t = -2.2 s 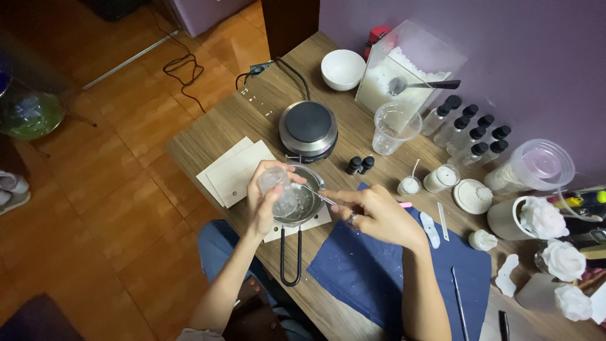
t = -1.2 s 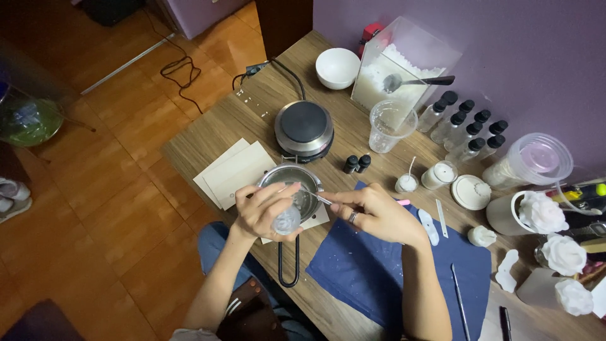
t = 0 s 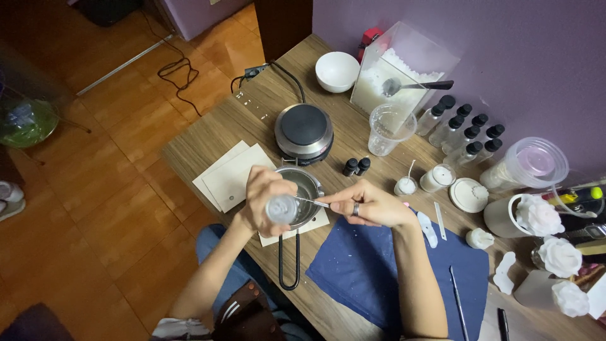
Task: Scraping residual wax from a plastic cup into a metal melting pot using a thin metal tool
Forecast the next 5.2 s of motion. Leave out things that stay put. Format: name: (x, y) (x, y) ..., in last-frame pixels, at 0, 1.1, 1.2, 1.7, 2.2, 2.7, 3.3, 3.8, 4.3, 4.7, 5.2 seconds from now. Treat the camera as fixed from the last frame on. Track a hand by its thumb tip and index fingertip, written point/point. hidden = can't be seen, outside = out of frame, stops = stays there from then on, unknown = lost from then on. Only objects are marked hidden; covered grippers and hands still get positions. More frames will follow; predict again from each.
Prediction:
small translucent plastic cup: (281, 208) (267, 186) (266, 185) (264, 184) (264, 182) (264, 184) (262, 193) (272, 205) (261, 190) (264, 182) (266, 171)
thin metal scraping tool: (322, 204) (324, 199) (324, 203) (324, 202) (321, 207) (320, 207) (326, 197) (366, 204) (363, 204) (353, 199) (353, 197)
left hand: (289, 232)/(292, 197) (253, 174)/(282, 176) (252, 172)/(282, 174) (253, 177)/(278, 171) (252, 172)/(278, 168) (250, 174)/(276, 170) (245, 177)/(269, 172) (264, 190)/(281, 187) (240, 176)/(266, 174) (236, 166)/(270, 167) (241, 155)/(264, 156)
right hand: (334, 208)/(318, 205) (333, 210)/(318, 203) (331, 211)/(318, 200) (330, 211)/(318, 196) (328, 218)/(316, 206) (326, 216)/(316, 205) (331, 202)/(317, 193) (302, 185)/(304, 187) (309, 200)/(302, 196) (307, 220)/(286, 201) (302, 209)/(283, 190)

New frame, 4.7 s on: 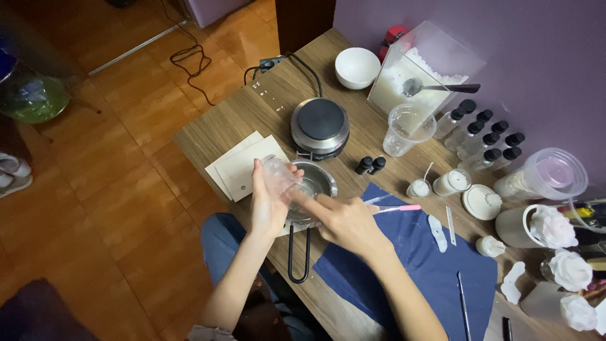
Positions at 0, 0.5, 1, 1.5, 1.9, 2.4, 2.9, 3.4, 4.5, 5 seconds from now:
small translucent plastic cup: (279, 177) (282, 166) (295, 173) (287, 162) (292, 168) (281, 165) (290, 173) (292, 171) (283, 176) (295, 185)
thin metal scraping tool: (369, 201) (369, 199) (368, 204) (370, 198) (371, 196) (370, 195) (373, 195) (382, 199) (371, 200) (374, 208)
left hand: (253, 159)/(286, 162) (259, 148)/(281, 151) (277, 157)/(291, 152) (266, 146)/(281, 140) (275, 149)/(291, 144) (264, 145)/(283, 145) (275, 155)/(286, 150) (269, 153)/(284, 146) (263, 151)/(289, 154) (280, 169)/(286, 159)
right hand: (320, 219)/(301, 198) (316, 207)/(298, 186) (318, 209)/(303, 185) (315, 205)/(310, 198) (322, 208)/(303, 183) (322, 205)/(301, 184) (320, 204)/(311, 197) (306, 198)/(316, 185) (306, 196)/(310, 198) (304, 198)/(313, 195)

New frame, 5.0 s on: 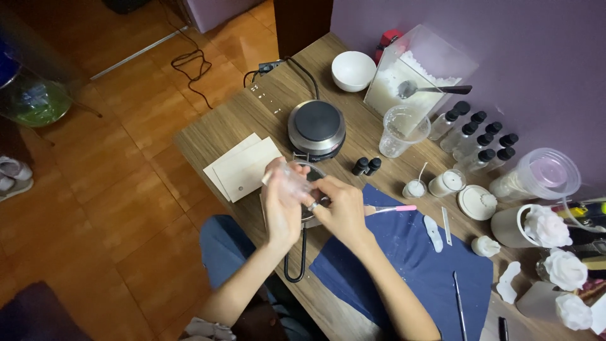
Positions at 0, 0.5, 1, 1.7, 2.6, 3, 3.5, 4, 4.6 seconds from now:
small translucent plastic cup: (292, 184) (288, 189) (262, 174) (306, 186) (301, 185) (281, 183) (279, 181) (275, 180) (286, 186)
thin metal scraping tool: (369, 207) (371, 205) (368, 201) (380, 199) (379, 206) (384, 199) (370, 207) (350, 202) (322, 194)
left hand: (276, 168)/(283, 159) (284, 176)/(274, 161) (247, 156)/(269, 155) (285, 169)/(307, 172) (292, 183)/(295, 164) (265, 182)/(272, 162) (258, 174)/(279, 163) (246, 174)/(279, 156) (285, 198)/(282, 166)
right hand: (301, 197)/(309, 193) (306, 187)/(310, 190) (315, 201)/(317, 200) (298, 211)/(311, 167) (296, 209)/(307, 169) (327, 204)/(334, 207) (309, 212)/(310, 192) (321, 201)/(322, 191) (314, 196)/(310, 198)

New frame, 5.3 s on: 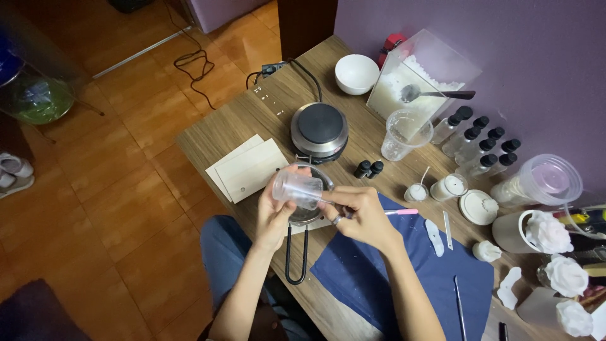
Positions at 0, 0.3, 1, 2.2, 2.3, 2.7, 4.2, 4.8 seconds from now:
small translucent plastic cup: (297, 189) (294, 188) (292, 185) (295, 187) (296, 187) (292, 186) (278, 167) (276, 163)
left hand: (295, 200)/(298, 167) (287, 202)/(291, 162) (286, 199)/(292, 163) (289, 205)/(295, 164) (290, 208)/(295, 164) (288, 204)/(291, 163) (251, 157)/(280, 146) (246, 155)/(273, 140)
right hand: (319, 203)/(310, 199) (319, 200)/(310, 192) (314, 196)/(309, 201) (318, 200)/(311, 203) (319, 202)/(312, 207) (325, 195)/(314, 198) (329, 203)/(328, 203) (327, 198)/(325, 195)

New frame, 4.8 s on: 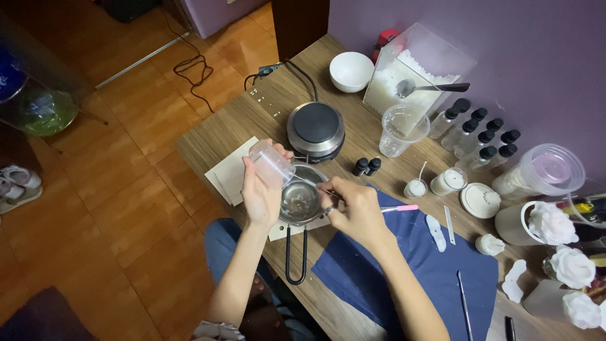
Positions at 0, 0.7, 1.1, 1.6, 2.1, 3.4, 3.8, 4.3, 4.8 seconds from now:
small translucent plastic cup: (272, 164) (267, 174) (279, 195) (269, 182) (253, 184) (272, 186) (279, 182) (270, 174) (272, 203)
thin metal scraping tool: (324, 190) (334, 196) (385, 187) (375, 202) (364, 206) (399, 240) (400, 241) (388, 213) (378, 191)
left hand: (241, 158)/(268, 142) (238, 165)/(265, 147) (257, 172)/(291, 167) (243, 163)/(262, 162) (233, 162)/(263, 158) (253, 172)/(271, 159) (255, 163)/(281, 151) (251, 156)/(269, 144) (287, 219)/(262, 188)
right hand: (323, 197)/(321, 194) (344, 205)/(346, 204) (331, 190)/(331, 193) (319, 207)/(319, 204) (313, 200)/(312, 200) (322, 226)/(312, 202) (332, 222)/(331, 228) (336, 219)/(332, 218) (312, 200)/(330, 202)

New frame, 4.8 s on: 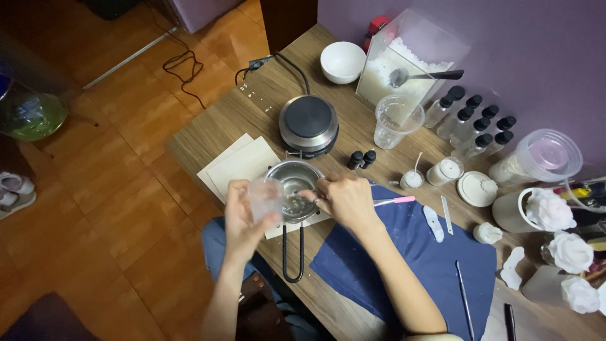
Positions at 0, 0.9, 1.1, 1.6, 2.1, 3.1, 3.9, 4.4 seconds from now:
small translucent plastic cup: (266, 201) (343, 249) (366, 233) (383, 227) (330, 234) (314, 117) (309, 117) (308, 120)
thin metal scraping tool: (374, 184) (388, 205) (408, 217) (410, 224) (432, 247) (371, 240) stops
left hand: (282, 216)/(256, 187) (325, 229)/(347, 224) (352, 208)/(359, 217) (375, 207)/(383, 227) (308, 202)/(341, 218) (313, 134)/(312, 106) (311, 134)/(308, 105) (310, 136)/(307, 107)
right hand: (307, 196)/(326, 197) (353, 192)/(361, 189) (383, 236)/(385, 212) (414, 225)/(403, 217) (370, 229)/(370, 224) (328, 143)/(329, 129) (323, 134)/(325, 130) (323, 136)/(325, 133)

